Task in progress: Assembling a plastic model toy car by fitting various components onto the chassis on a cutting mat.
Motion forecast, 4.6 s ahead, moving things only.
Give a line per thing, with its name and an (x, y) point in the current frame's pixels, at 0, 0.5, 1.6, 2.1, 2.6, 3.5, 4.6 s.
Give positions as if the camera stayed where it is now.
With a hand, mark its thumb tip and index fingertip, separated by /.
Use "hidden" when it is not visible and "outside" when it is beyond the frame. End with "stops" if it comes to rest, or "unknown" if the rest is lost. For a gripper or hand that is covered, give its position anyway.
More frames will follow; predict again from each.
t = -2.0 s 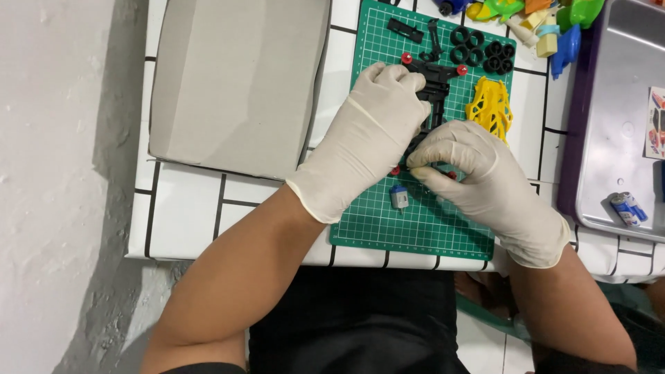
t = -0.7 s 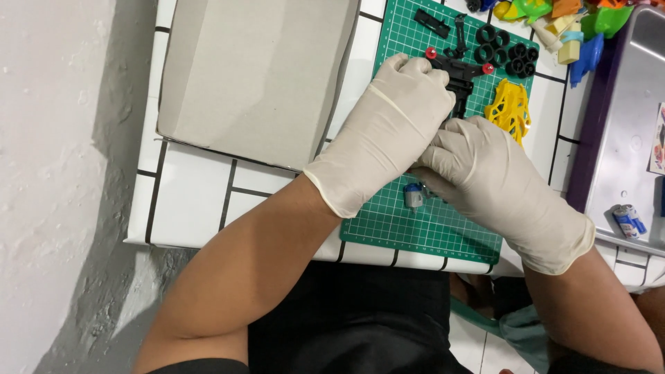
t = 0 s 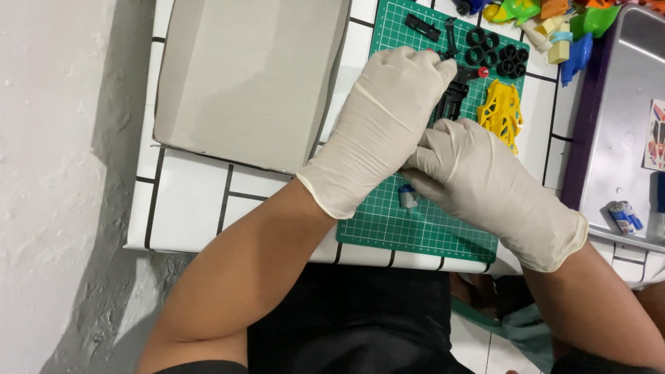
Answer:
black toy car chassis with red rollers: (449, 106) (460, 106) (475, 112) (479, 113) (489, 66) outside (435, 54)
left hand: (413, 97)/(439, 69) (409, 81)/(445, 58) (414, 91)/(422, 90) (438, 88)/(432, 90) (478, 97)/(482, 101) (436, 27)/outside (483, 72)/(466, 27)
right hand: (400, 164)/(397, 160) (404, 154)/(412, 150) (433, 165)/(440, 137) (437, 168)/(448, 141) (466, 144)/(478, 125) (394, 153)/(394, 149) (509, 95)/(525, 88)

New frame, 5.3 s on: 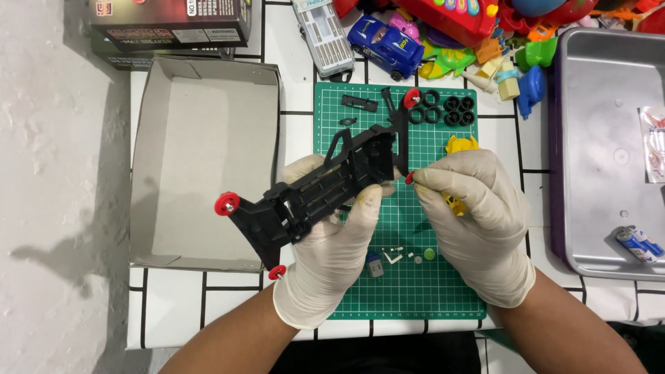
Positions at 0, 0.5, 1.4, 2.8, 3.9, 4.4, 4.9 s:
black toy car chassis with red rollers: (324, 192) (339, 213) (353, 225) (330, 205) (333, 212) (339, 215) (340, 209)
left hand: (381, 192)/(339, 163) (387, 204)/(345, 213) (396, 217)/(369, 227) (388, 200)/(348, 179) (390, 199)/(347, 182) (392, 202)/(349, 198) (393, 198)/(366, 206)

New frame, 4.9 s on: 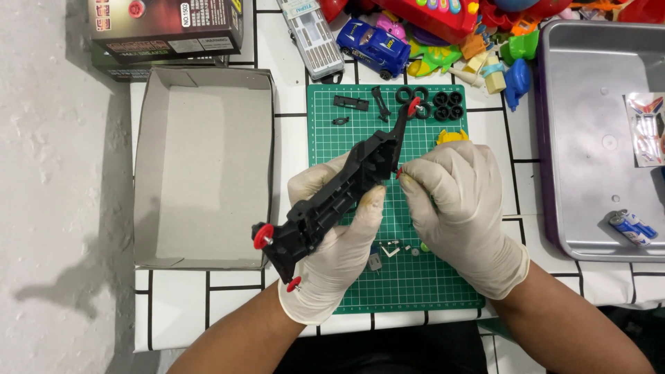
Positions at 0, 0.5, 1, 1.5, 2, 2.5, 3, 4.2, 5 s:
black toy car chassis with red rollers: (332, 199) (320, 188) (322, 180) (326, 170) (322, 122) (373, 167) (386, 179) (394, 176) (392, 174)
left hand: (382, 186)/(357, 196) (367, 180)/(334, 170) (367, 179)/(341, 165) (372, 176)/(345, 157) (352, 157)/(342, 152) (376, 196)/(389, 157) (385, 204)/(381, 159) (377, 199)/(382, 171) (380, 203)/(375, 188)
right hand: (408, 167)/(410, 169) (405, 163)/(409, 167) (403, 166)/(403, 172) (398, 170)/(401, 173) (455, 150)/(461, 132) (459, 143)/(466, 108) (448, 152)/(443, 123) (442, 140)/(438, 122) (411, 193)/(420, 165)

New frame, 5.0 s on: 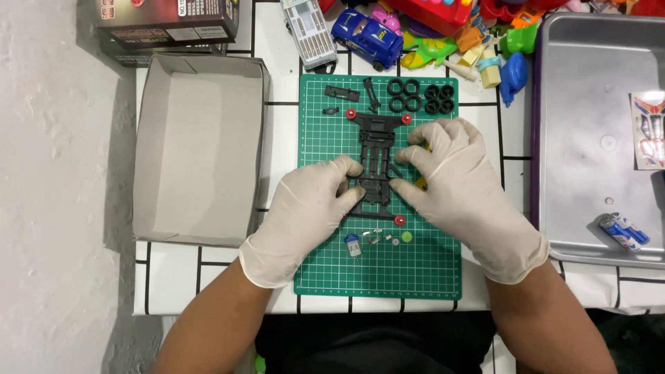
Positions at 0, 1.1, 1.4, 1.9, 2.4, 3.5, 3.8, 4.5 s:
small metal contact piece: (377, 231) (377, 231) (377, 231) (377, 231) (377, 231) (377, 231) (374, 234) (386, 179)
left hand: (361, 191)/(358, 176) (370, 184)/(362, 178) (345, 150)/(350, 139) (350, 161)/(353, 136) (335, 176)/(348, 151) (330, 163)/(343, 140) (332, 165)/(344, 142) (376, 196)/(378, 168)
right hand: (392, 182)/(403, 156) (402, 180)/(400, 156) (402, 179)/(398, 157) (403, 170)/(399, 155) (410, 160)/(409, 161) (373, 235)/(377, 232) (371, 223)/(385, 231) (388, 190)/(389, 188)

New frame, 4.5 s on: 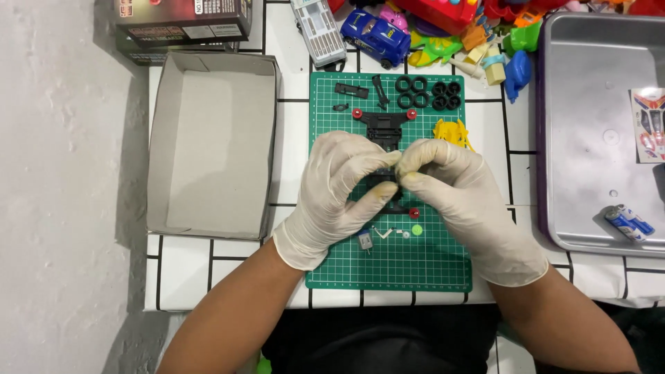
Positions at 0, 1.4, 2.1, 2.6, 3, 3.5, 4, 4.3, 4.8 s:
small metal contact piece: (397, 170) (395, 164) (400, 166) (402, 165) (399, 160) (395, 157) (396, 160) (395, 156) (398, 138)
left hand: (392, 183)/(394, 155) (389, 164)/(387, 161) (399, 171)/(394, 161) (400, 173)/(398, 162) (394, 163)/(394, 152) (391, 158)/(392, 149) (390, 158)/(392, 153) (390, 157)/(391, 150) (374, 156)/(367, 121)
right hand: (402, 178)/(403, 177) (401, 161)/(404, 154) (406, 159)/(405, 161) (407, 161)/(406, 167) (406, 159)/(407, 152) (404, 157)/(404, 153) (401, 161)/(399, 157) (403, 159)/(403, 151) (406, 139)/(407, 140)

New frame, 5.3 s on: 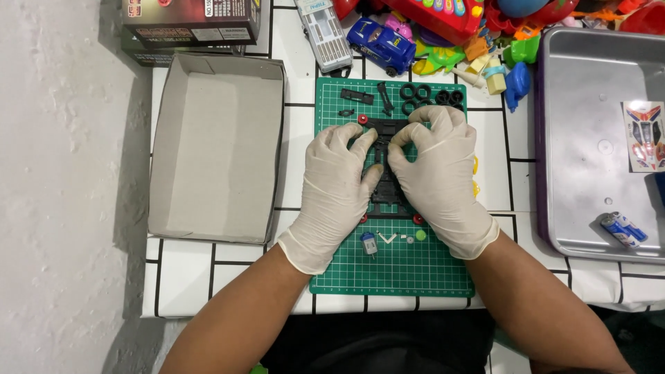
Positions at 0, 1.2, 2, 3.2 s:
left hand: (378, 165)/(374, 131) (379, 165)/(381, 135) (375, 155)/(380, 121) (369, 135)/(372, 105)
right hand: (400, 149)/(402, 150) (403, 148)/(402, 143) (431, 130)/(426, 119) (389, 110)/(393, 107)

